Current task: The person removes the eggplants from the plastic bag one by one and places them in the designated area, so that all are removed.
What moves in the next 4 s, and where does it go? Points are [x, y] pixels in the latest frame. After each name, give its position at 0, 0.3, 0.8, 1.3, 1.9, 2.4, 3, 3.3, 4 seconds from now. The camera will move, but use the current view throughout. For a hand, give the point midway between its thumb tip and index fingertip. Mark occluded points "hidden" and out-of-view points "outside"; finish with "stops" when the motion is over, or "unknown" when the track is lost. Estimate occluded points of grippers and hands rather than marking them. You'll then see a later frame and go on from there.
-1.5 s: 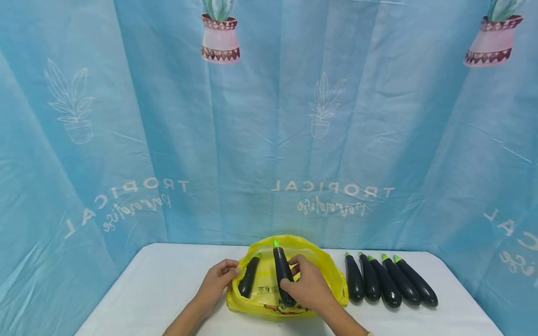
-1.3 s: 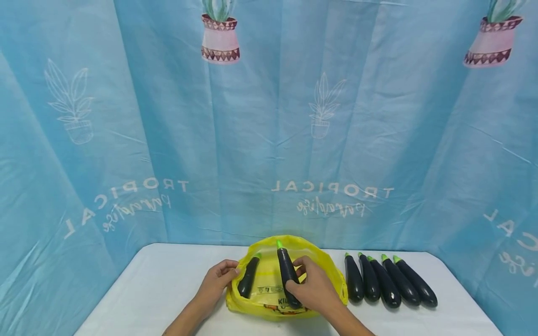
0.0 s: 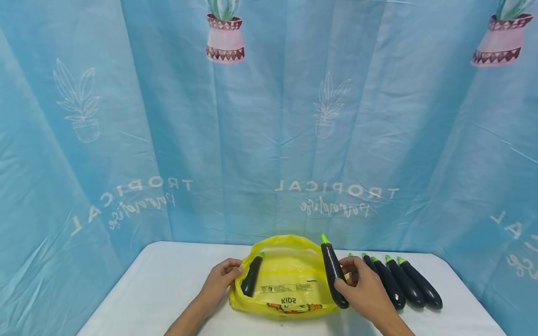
long dark eggplant with green stem: [334, 273] [353, 271] [370, 268] [388, 264] [406, 262] [417, 262] [426, 268] [432, 273] [431, 280]
right hand: [331, 269] [348, 267] [368, 261] [388, 257] [406, 254] [419, 258] [430, 266] [437, 273] [436, 280]

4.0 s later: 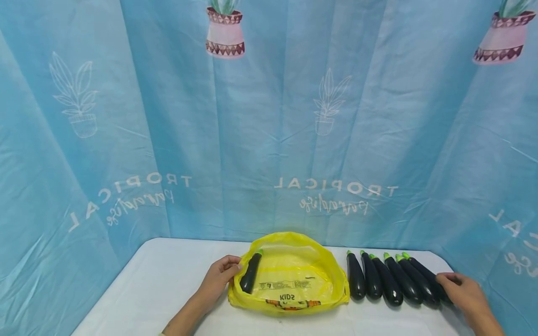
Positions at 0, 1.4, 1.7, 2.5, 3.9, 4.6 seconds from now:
right hand: [433, 278] [402, 246] [382, 247] [331, 255] [263, 267] [250, 265]

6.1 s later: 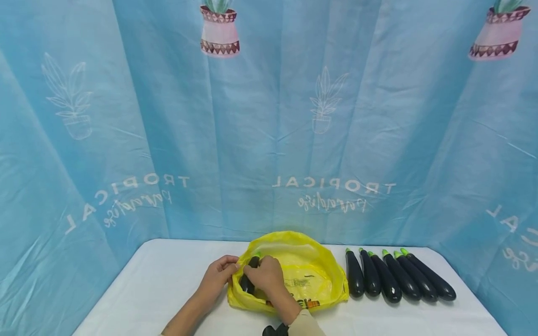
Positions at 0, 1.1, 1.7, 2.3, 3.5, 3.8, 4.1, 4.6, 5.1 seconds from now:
small dark eggplant with green stem: [250, 273] [258, 270] [267, 267] [278, 267] [330, 266] [343, 266] [354, 266] [376, 263] [400, 257]
right hand: [246, 269] [251, 274] [259, 266] [272, 271] [324, 271] [337, 269] [348, 270] [370, 267] [392, 259]

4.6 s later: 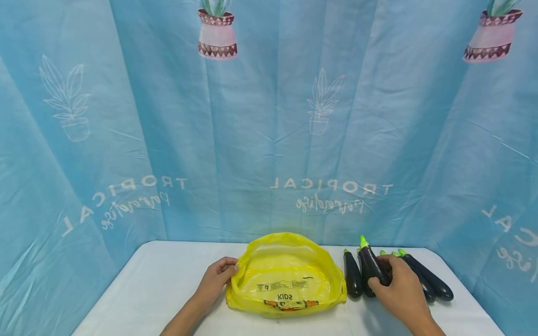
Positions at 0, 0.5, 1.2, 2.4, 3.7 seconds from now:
small dark eggplant with green stem: [374, 263] [397, 258] [416, 254] [433, 260] [436, 268]
right hand: [368, 267] [389, 259] [410, 255] [433, 260] [439, 271]

